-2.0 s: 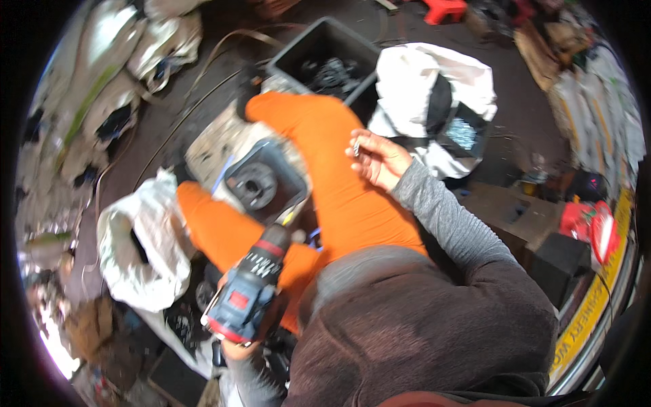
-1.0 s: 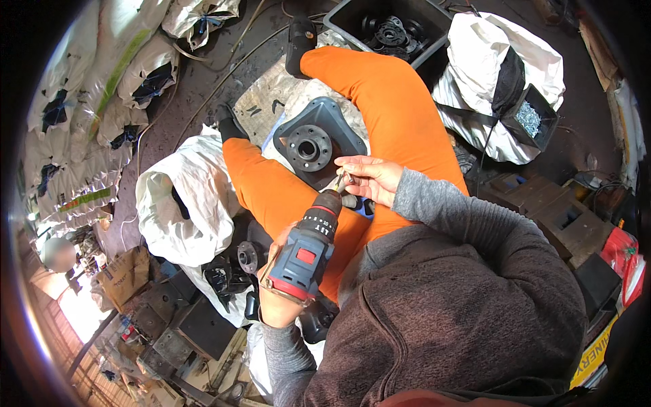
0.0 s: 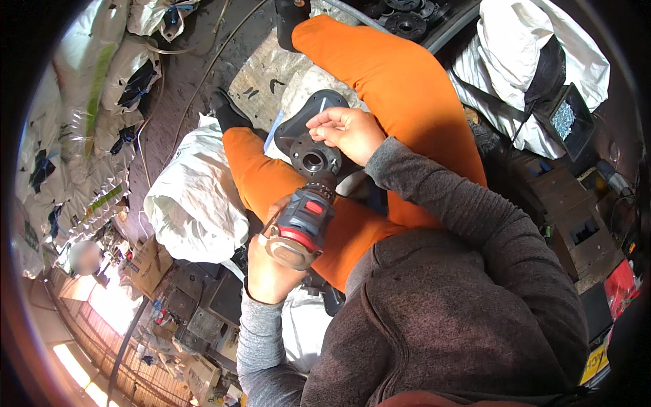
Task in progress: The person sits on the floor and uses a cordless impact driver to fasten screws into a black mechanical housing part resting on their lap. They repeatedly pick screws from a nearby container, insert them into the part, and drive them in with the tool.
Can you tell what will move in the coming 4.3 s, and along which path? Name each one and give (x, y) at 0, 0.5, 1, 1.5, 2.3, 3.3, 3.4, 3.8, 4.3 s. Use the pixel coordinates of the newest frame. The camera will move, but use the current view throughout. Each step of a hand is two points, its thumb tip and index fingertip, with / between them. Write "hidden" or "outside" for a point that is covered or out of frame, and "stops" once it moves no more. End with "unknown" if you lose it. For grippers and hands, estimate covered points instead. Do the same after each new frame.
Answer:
blue and red cordless driver: (305, 218) (302, 201) (300, 244) (302, 248) (280, 198) (293, 181) (308, 216) (342, 249) (342, 249)
black horn housing with flange: (317, 137) (317, 137) (317, 137) (317, 137) (319, 137) (314, 135) (317, 133) (250, 220) (327, 300)
handful of small silver screws: (322, 108) (323, 106) (333, 165) (330, 165) hidden hidden hidden hidden hidden
left hand: (317, 245)/(303, 207) (309, 235)/(301, 216) (329, 272)/(316, 256) (329, 276)/(314, 255) (292, 225)/(285, 209) (303, 224)/(293, 203) (318, 250)/(300, 220) (304, 288)/(268, 265) (305, 302)/(309, 304)
right hand: (318, 133)/(309, 128) (316, 131)/(308, 126) (333, 146)/(331, 139) (333, 150)/(333, 144) (324, 143)/(320, 128) (324, 137)/(320, 123) (328, 130)/(323, 117) (277, 206)/(254, 183) (328, 123)/(320, 108)

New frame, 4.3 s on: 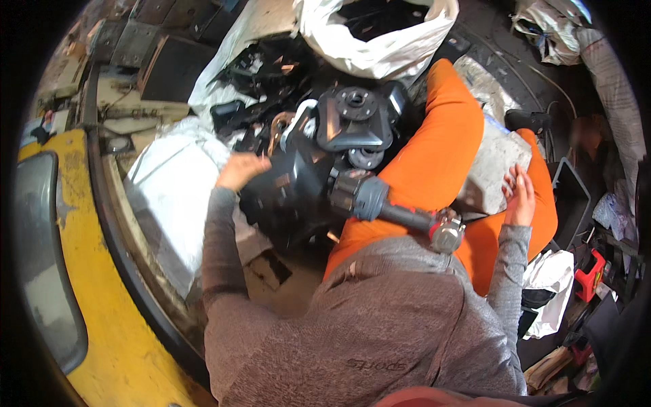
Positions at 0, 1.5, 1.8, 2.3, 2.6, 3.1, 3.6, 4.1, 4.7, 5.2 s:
black square horn housing: hidden (374, 19) outside (476, 162) (476, 162) (478, 159) (481, 165) stops
round black flange with holes: hidden hidden hidden hidden (522, 165) (482, 162) (498, 175) stops
left hand: (266, 165)/(260, 171) (361, 28)/(358, 21) (403, 1)/outside (472, 210)/(476, 202) (489, 137)/(482, 127) (474, 152)/(497, 147) (467, 159)/(478, 132) (466, 135)/(473, 108) (451, 125)/(457, 98) (442, 112)/(449, 87)
right hand: (519, 177)/(517, 166) (553, 224)/(554, 218) (537, 231)/(538, 224) (554, 207)/(558, 204) (522, 164)/(520, 156) (486, 164)/(491, 156) (526, 310)/(529, 306) (505, 302)/(517, 303) (509, 303)/(516, 303) (518, 308)/(517, 307)

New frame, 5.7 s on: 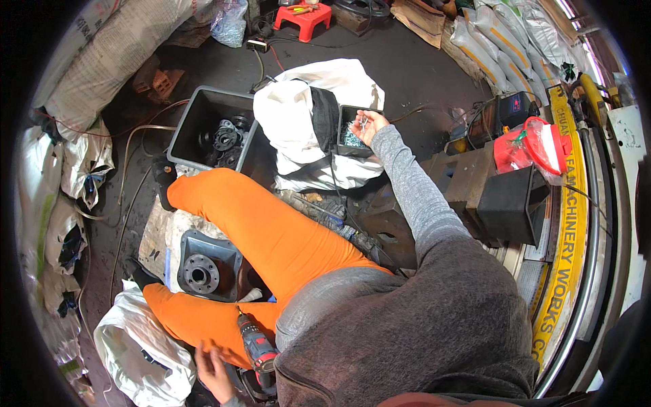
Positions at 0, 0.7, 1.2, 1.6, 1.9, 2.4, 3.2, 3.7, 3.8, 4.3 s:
blue and red cordless driver: (257, 344) (220, 382) (229, 364) (222, 372) (219, 371) (221, 368) (233, 354) (208, 355) (191, 354) (196, 350)
handful of small silver screws: (363, 124) (218, 254) (205, 267) (209, 281) (211, 283) (212, 289) (210, 290) (222, 277) (225, 258) (201, 276)
left hand: (219, 357)/(206, 345) (241, 380)/(233, 373) (246, 365)/(236, 358) (249, 377)/(230, 365) (245, 375)/(231, 367) (238, 370)/(228, 363) (250, 356)/(207, 346) (226, 354)/(198, 340) (209, 352)/(196, 340) (213, 352)/(182, 333)
right hand: (363, 110)/(356, 112) (216, 231)/(217, 235) (200, 247)/(204, 253) (199, 270)/(196, 289) (209, 286)/(208, 295) (200, 277)/(205, 288) (201, 276)/(203, 288) (210, 267)/(208, 274) (212, 252)/(209, 256) (197, 266)/(196, 274)

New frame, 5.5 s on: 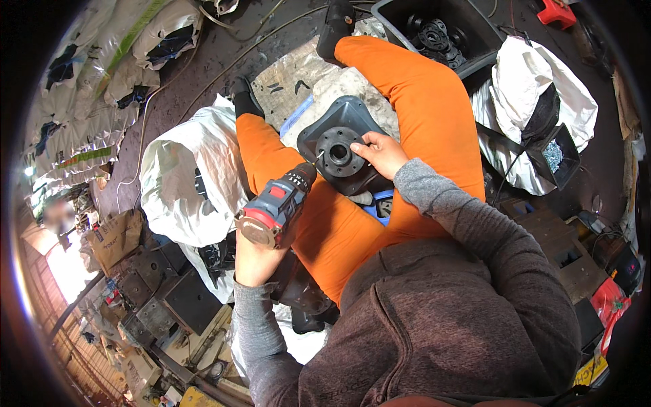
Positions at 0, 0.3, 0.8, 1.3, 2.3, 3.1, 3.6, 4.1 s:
blue and red cordless driver: (275, 203) (267, 199) (262, 196) (275, 182) (290, 239) (312, 253) (323, 252) (309, 251)
handful of small silver screws: hidden hidden hidden hidden (385, 146) (362, 176) (361, 183) (359, 182)
left hand: (290, 223)/(288, 206) (284, 222)/(281, 202) (279, 221)/(274, 203) (285, 211)/(281, 190) (311, 250)/(314, 233) (327, 270)/(326, 248) (329, 279)/(319, 247) (321, 269)/(316, 252)
right hand: (352, 147)/(357, 147) (345, 143)/(349, 148) (339, 145)/(345, 151) (348, 147)/(361, 148) (373, 131)/(364, 133) (351, 172)/(344, 165) (350, 184)/(344, 176) (349, 180)/(343, 173)

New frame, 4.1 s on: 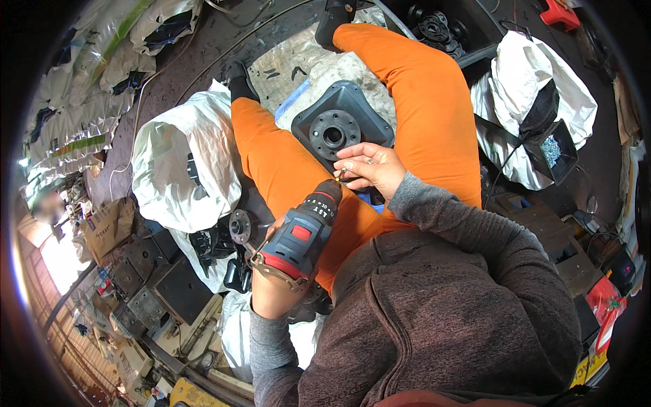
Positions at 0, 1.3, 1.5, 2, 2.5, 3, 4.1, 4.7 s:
blue and red cordless driver: (301, 234) (300, 244) (301, 243) (308, 250) (305, 237) (291, 207) (301, 188) (317, 223)
handful of small silver screws: (354, 166) (353, 171) (354, 171) (352, 175) (353, 167) (371, 111) hidden (381, 154)
left hand: (313, 253)/(309, 235) (308, 268)/(306, 246) (310, 266)/(310, 243) (314, 273)/(303, 233) (311, 265)/(305, 225) (298, 228)/(295, 205) (309, 216)/(302, 185) (333, 244)/(334, 228)
right hand: (344, 163)/(338, 157) (342, 169)/(336, 160) (342, 167)/(335, 159) (339, 172)/(333, 165) (342, 163)/(333, 159) (363, 111)/(356, 114) (342, 130)/(349, 138) (372, 136)/(358, 124)

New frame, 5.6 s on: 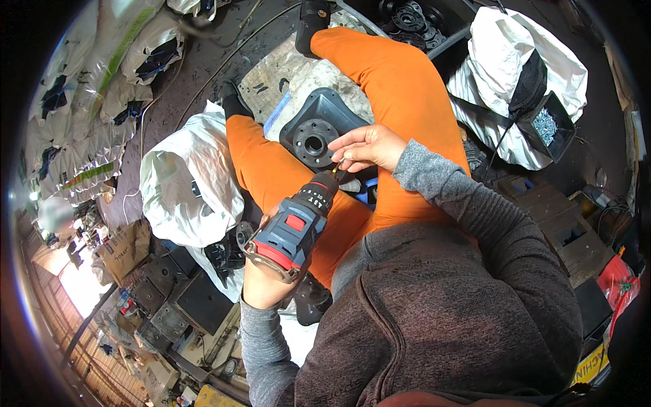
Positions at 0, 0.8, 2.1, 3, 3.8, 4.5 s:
blue and red cordless driver: (294, 226) (318, 164) (307, 229) (314, 229) (274, 166) (284, 157)
handful of small silver screws: (339, 162) hidden (352, 142) (342, 150) hidden hidden
left hand: (305, 240)/(305, 223) (325, 199)/(304, 166) (327, 243)/(319, 221) (327, 246)/(304, 206) (280, 193)/(275, 167) (287, 182)/(286, 152)
right hand: (344, 154)/(331, 147) (337, 127)/(342, 125) (351, 127)/(330, 114) (335, 132)/(321, 123) (326, 138)/(327, 138) (329, 140)/(326, 139)

